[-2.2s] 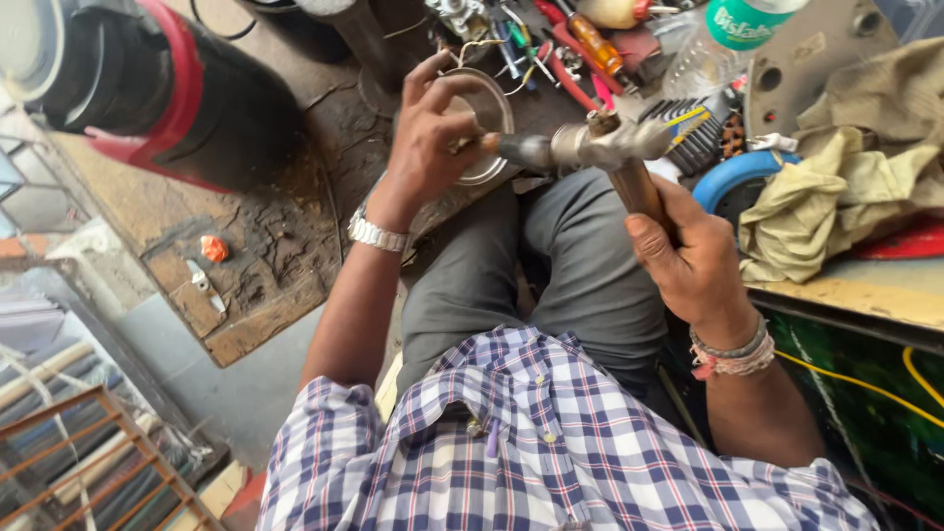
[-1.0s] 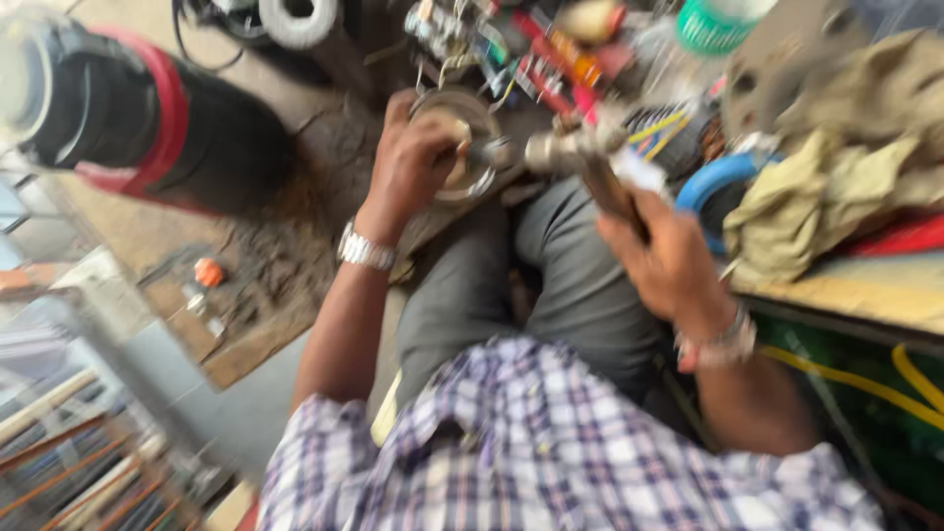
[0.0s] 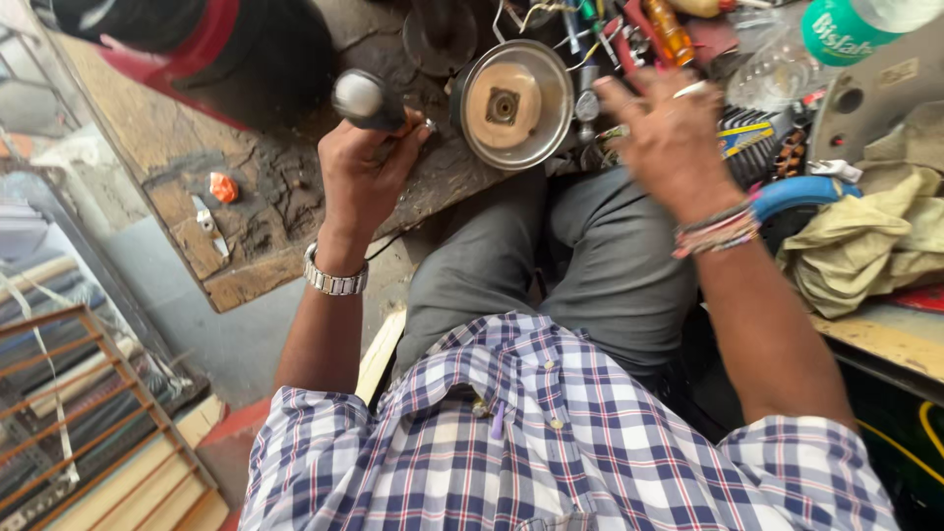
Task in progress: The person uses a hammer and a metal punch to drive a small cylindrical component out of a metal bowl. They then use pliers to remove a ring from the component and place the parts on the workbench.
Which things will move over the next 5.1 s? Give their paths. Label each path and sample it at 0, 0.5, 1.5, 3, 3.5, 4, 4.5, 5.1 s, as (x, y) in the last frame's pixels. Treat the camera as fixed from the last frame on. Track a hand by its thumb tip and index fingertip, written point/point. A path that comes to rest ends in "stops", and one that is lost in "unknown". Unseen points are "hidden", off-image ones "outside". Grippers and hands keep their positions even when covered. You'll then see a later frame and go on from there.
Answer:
wooden-handled hammer: (593, 106) (657, 103) stops
black-handled screwdriver (punch): (369, 109) (398, 107) (348, 86) stops
steel bowl (mixer jar): (515, 103) (542, 93) (583, 61) (383, 193) stops
small metal shaft: hidden hidden hidden (503, 71) (528, 95) (503, 80) (518, 99) (521, 90)
round beige coupler disc: hidden hidden hidden (483, 83) (511, 97) (483, 87) (498, 100) (499, 91)
left hand: (427, 129)/(416, 123) (371, 122)/(366, 117) (468, 112)/(480, 91) (469, 79)/(481, 56) (512, 110)/(516, 67) (482, 97)/(482, 57) (500, 113)/(505, 73) (498, 104)/(502, 64)
right hand: (615, 143)/(605, 89) (589, 152)/(563, 130) (584, 131)/(600, 122) (547, 107)/(536, 82) (525, 106)/(525, 83) (537, 121)/(529, 110) (505, 110)/(506, 85) (534, 99)/(533, 81)

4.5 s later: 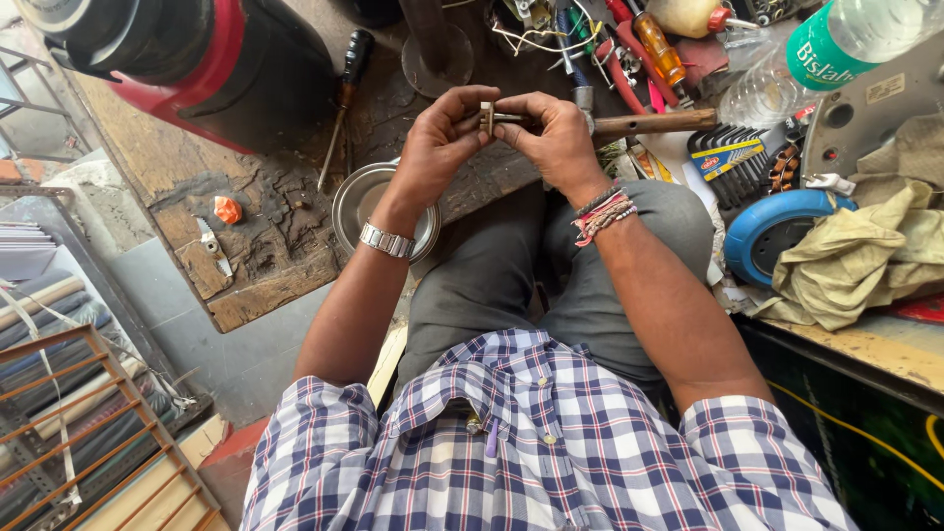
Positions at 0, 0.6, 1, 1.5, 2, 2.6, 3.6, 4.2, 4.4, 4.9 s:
left hand: (489, 132)/(492, 93) (487, 123)/(489, 85) (478, 104)/(491, 91) (495, 133)/(493, 94) (487, 118)/(486, 95) (482, 111)/(491, 106) (489, 122)/(487, 93) (495, 145)/(494, 99) (500, 139)/(493, 95) (497, 133)/(489, 92)
right hand: (494, 129)/(494, 105) (521, 117)/(520, 100) (523, 113)/(521, 100) (525, 114)/(521, 108) (544, 98)/(538, 116) (526, 104)/(521, 113) (533, 115)/(533, 86) (524, 123)/(522, 107) (537, 113)/(539, 95) (620, 87)/(640, 64)

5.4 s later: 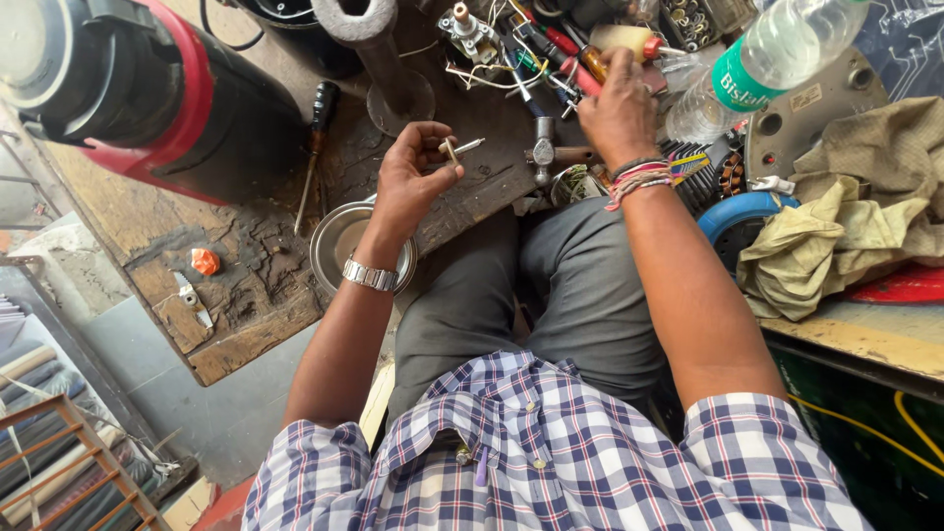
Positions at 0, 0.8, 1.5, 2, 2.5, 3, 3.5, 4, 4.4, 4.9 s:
small metal shaft: (469, 146) (452, 138) (440, 149) (450, 152) (456, 151) (461, 151) (493, 139) (515, 226) (519, 207) (522, 187)
round beige coupler disc: (450, 150) (432, 145) (421, 155) (432, 158) (438, 157) (445, 158) (471, 143) (493, 240) (550, 235) (544, 197)
red-handled pliers: (584, 80) (656, 45) (478, 217) (484, 210) (488, 208) (490, 209) (513, 203) (527, 270) (510, 307) (484, 246)
left hand: (460, 168)/(448, 132) (443, 157)/(432, 120) (435, 176)/(418, 130) (448, 177)/(431, 134) (455, 177)/(438, 135) (458, 178)/(444, 138) (477, 199)/(440, 143) (504, 305)/(507, 318) (482, 332)/(540, 330) (518, 298)/(502, 280)
right hand: (592, 96)/(612, 62) (641, 80)/(648, 74) (505, 268)/(495, 239) (495, 258)/(490, 235) (497, 256)/(493, 237) (500, 256)/(489, 226) (508, 224)/(520, 212) (508, 302)/(503, 271) (528, 327)/(504, 308) (493, 242)/(477, 206)

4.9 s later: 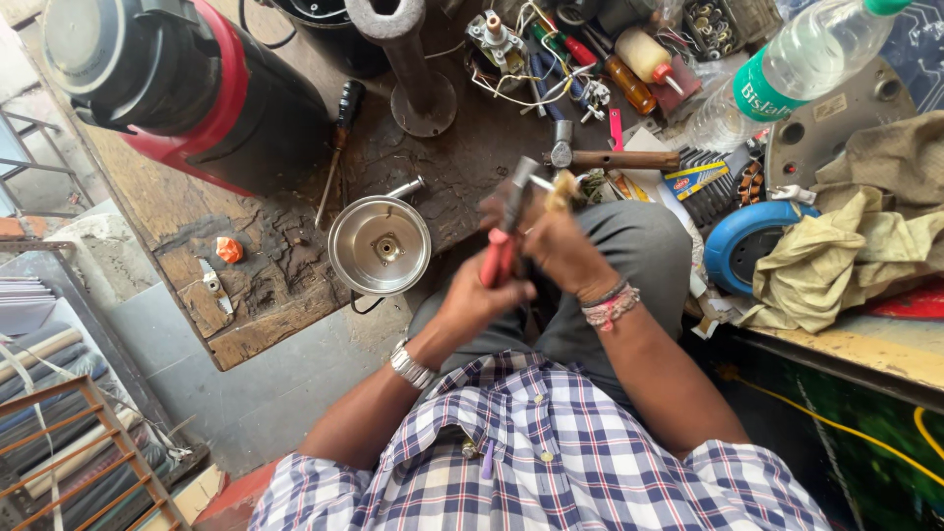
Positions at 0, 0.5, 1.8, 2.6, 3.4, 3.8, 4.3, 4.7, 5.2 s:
small metal shaft: (541, 183) (522, 131) (505, 131) (531, 126) hidden hidden (494, 138) (485, 139) (488, 144)
round beige coupler disc: (563, 193) (543, 131) (567, 128) (573, 124) hidden hidden (516, 136) (506, 131) (507, 137)
red-handled pliers: (504, 236) (491, 186) (472, 186) (498, 184) (519, 203) (533, 208) (474, 194) stops
pale yellow-green rag: (829, 263) (829, 263) (829, 263) (645, 285) (573, 154) (629, 192) (827, 238) stops
left hand: (531, 293)/(516, 274) (511, 221)/(487, 210) (499, 220)/(478, 207) (527, 227)/(502, 220) (521, 224)/(514, 203) (545, 234)/(525, 214) (506, 232)/(482, 225) stops
right hand: (510, 235)/(496, 199) (544, 98)/(529, 115) (608, 183)/(648, 138) (608, 304)/(654, 254) (604, 117)/(583, 119) (638, 168)/(637, 145) (623, 147)/(634, 112) (571, 124)/(550, 130) (573, 122)/(547, 132)

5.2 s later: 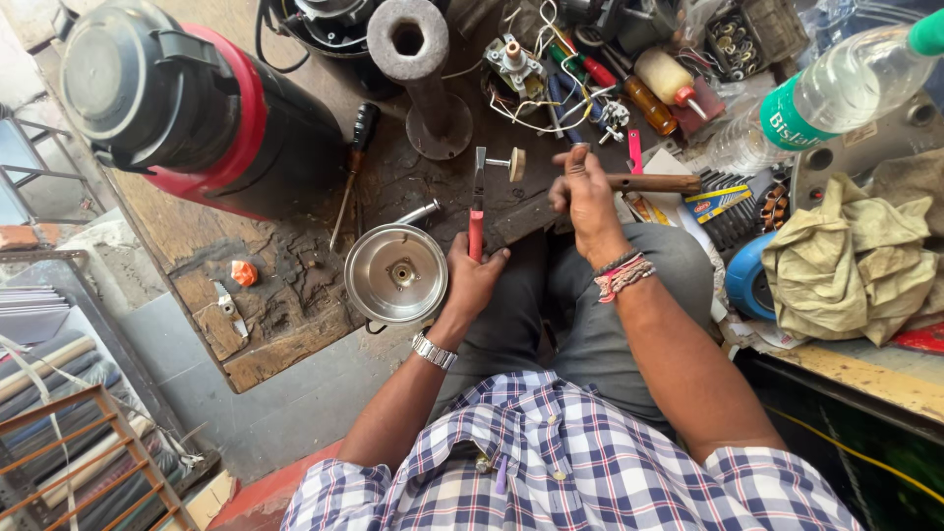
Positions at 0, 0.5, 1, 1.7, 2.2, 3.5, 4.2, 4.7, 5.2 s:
steel bowl (mixer jar): (395, 273) (395, 273) (395, 273) (395, 273) (395, 273) (395, 273) (395, 273) (395, 274) (459, 210)
small metal shaft: (497, 162) (509, 157) (503, 162) (505, 195) (489, 188) (505, 157) stops
red-handled pliers: (476, 215) (484, 209) (482, 215) (485, 245) (473, 238) (498, 221) (706, 199) (687, 185) (681, 181)
left hand: (508, 250)/(484, 245) (514, 247)/(487, 244) (511, 252)/(484, 239) (505, 279)/(481, 267) (496, 269)/(471, 248) (526, 263)/(512, 240) (427, 291)/(387, 225) (359, 269)/(352, 258) (416, 210)/(410, 192)
right hand: (584, 145)/(557, 152) (563, 154)/(557, 156) (528, 196)/(530, 180) (507, 209)/(510, 191) (516, 213)/(515, 190) (521, 230)/(515, 231) (698, 204)/(720, 178) (698, 223)/(714, 197) (553, 269)/(549, 254)

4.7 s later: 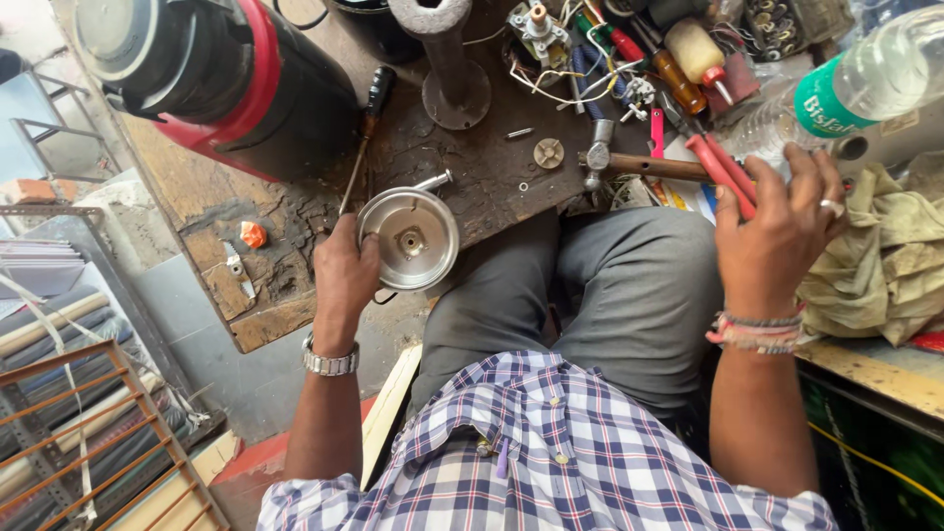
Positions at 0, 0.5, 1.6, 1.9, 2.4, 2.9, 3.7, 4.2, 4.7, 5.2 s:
steel bowl (mixer jar): (407, 239) (478, 175) (392, 128) stops
small orange object: (252, 233) (252, 233) (255, 232) (286, 221) (425, 221) (448, 256) hidden hidden hidden hidden
small steel mixer blade: (238, 267) (238, 267) (238, 267) (238, 267) (238, 267) (238, 267) (238, 267) (238, 267) (226, 264) (493, 186)
left hand: (372, 231)/(365, 219) (433, 172)/(429, 152) (275, 230)/(249, 215) (288, 220)/(284, 204) (433, 232)/(418, 188) (455, 264)/(446, 232) (287, 241)/(274, 227) (316, 228)/(308, 226) (241, 275)/(224, 279) (489, 203)/(487, 200)
right hand: (724, 205)/(745, 179) (570, 243)/(566, 227) (564, 244)/(563, 231) (563, 247)/(560, 234) (561, 247)/(560, 237) (559, 252)/(561, 237) (649, 361)/(657, 353) (656, 367)/(665, 357) (688, 387)/(701, 367) (619, 311)/(620, 305)

